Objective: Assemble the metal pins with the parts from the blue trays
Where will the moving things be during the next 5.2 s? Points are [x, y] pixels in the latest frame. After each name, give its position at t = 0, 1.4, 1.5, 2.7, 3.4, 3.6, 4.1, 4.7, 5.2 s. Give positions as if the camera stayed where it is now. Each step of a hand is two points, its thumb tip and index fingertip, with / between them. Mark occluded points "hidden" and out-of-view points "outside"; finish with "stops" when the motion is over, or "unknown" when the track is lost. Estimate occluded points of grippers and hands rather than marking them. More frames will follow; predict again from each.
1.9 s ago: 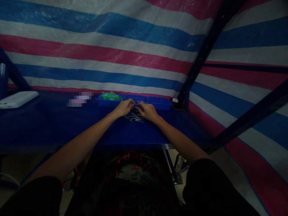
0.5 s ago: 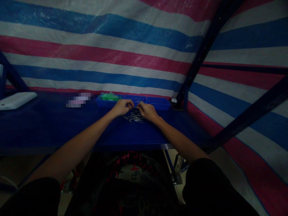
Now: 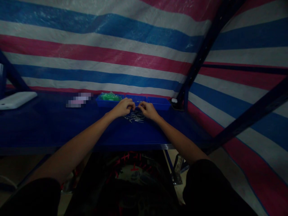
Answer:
left hand: [129, 108]/[133, 111] [133, 106]/[135, 107] [133, 106]/[135, 107] [134, 106]/[138, 103] [136, 105]/[135, 108] [135, 105]/[135, 108] [133, 109]/[134, 109] [127, 112]/[127, 113] [131, 107]/[132, 109]
right hand: [139, 107]/[138, 108] [138, 105]/[138, 106] [139, 105]/[138, 105] [140, 104]/[139, 103] [139, 103]/[138, 103] [139, 103]/[138, 102] [153, 97]/[153, 98] [137, 108]/[137, 104] [138, 108]/[136, 106]

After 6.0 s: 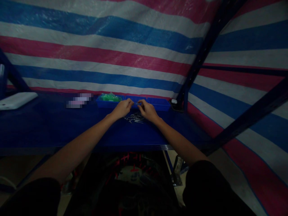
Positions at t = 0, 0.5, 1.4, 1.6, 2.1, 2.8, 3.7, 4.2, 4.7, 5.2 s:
thin metal pin: hidden hidden hidden hidden hidden hidden hidden hidden [133, 111] [135, 105]
left hand: [133, 103]/[133, 106] [134, 103]/[133, 107] [134, 102]/[133, 107] [133, 102]/[133, 106] [134, 103]/[133, 107] [134, 104]/[134, 105] [132, 109]/[132, 110] [130, 115]/[131, 114] [129, 110]/[131, 111] [132, 104]/[132, 105]
right hand: [138, 106]/[137, 103] [139, 104]/[139, 105] [141, 103]/[140, 106] [140, 103]/[140, 107] [140, 103]/[140, 108] [139, 105]/[138, 106] [149, 99]/[149, 100] [157, 100]/[158, 100] [144, 103]/[144, 103] [139, 108]/[138, 107]

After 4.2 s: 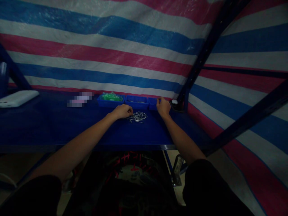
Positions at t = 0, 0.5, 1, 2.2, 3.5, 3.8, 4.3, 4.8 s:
thin metal pin: hidden [134, 111] [136, 105] stops
left hand: [131, 114]/[132, 114] [130, 110]/[131, 111] [133, 104]/[133, 105] [135, 103]/[135, 106] [136, 103]/[135, 108] [136, 105]/[136, 104] [135, 105]/[135, 106] [136, 105]/[136, 106]
right hand: [158, 100]/[159, 100] [144, 103]/[145, 103] [140, 108]/[139, 107] stops

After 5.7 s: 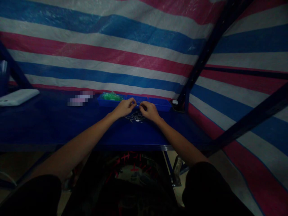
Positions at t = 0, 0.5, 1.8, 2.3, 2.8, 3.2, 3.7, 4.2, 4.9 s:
left hand: [135, 105]/[136, 105] [136, 106]/[137, 104] [137, 104]/[137, 104] [137, 107]/[137, 108] [135, 112]/[136, 111] [135, 113]/[135, 112] [136, 114]/[136, 113] [131, 112]/[130, 110] [129, 113]/[129, 113]
right hand: [140, 107]/[140, 108] [141, 106]/[139, 107] [141, 104]/[140, 105] [142, 103]/[142, 104] [152, 101]/[151, 101] [154, 101]/[153, 101] [154, 101]/[153, 101] [155, 102]/[155, 102] [142, 105]/[142, 105]

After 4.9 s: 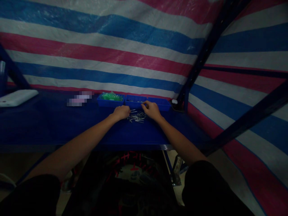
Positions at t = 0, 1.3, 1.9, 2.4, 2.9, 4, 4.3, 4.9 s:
thin metal pin: [132, 111] [137, 107] [138, 105] [138, 104] [137, 105] hidden hidden [136, 107]
left hand: [129, 113]/[129, 113] [135, 108]/[134, 107] [135, 105]/[135, 105] [136, 106]/[135, 105] [135, 106]/[136, 105] [135, 112]/[135, 112] [136, 111]/[137, 111] [132, 106]/[134, 106]
right hand: [142, 105]/[142, 105] [140, 106]/[139, 108] [140, 105]/[139, 106] [140, 104]/[140, 105] [140, 105]/[139, 105] [141, 115]/[137, 113] [142, 111]/[138, 108] [138, 109]/[138, 108]

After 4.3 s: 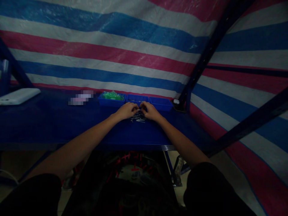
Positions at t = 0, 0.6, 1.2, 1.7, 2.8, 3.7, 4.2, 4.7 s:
thin metal pin: hidden [138, 106] [139, 107] [134, 97] [136, 101] stops
left hand: [137, 111]/[139, 110] [133, 106]/[135, 106] [136, 107]/[137, 108] [130, 99]/[131, 101] [133, 101]/[133, 101] [135, 102]/[133, 102] [134, 101]/[133, 101] [133, 100]/[133, 99]
right hand: [143, 110]/[139, 108] [139, 109]/[139, 107] [141, 106]/[140, 108] [137, 98]/[137, 98] [139, 99]/[139, 100] stops

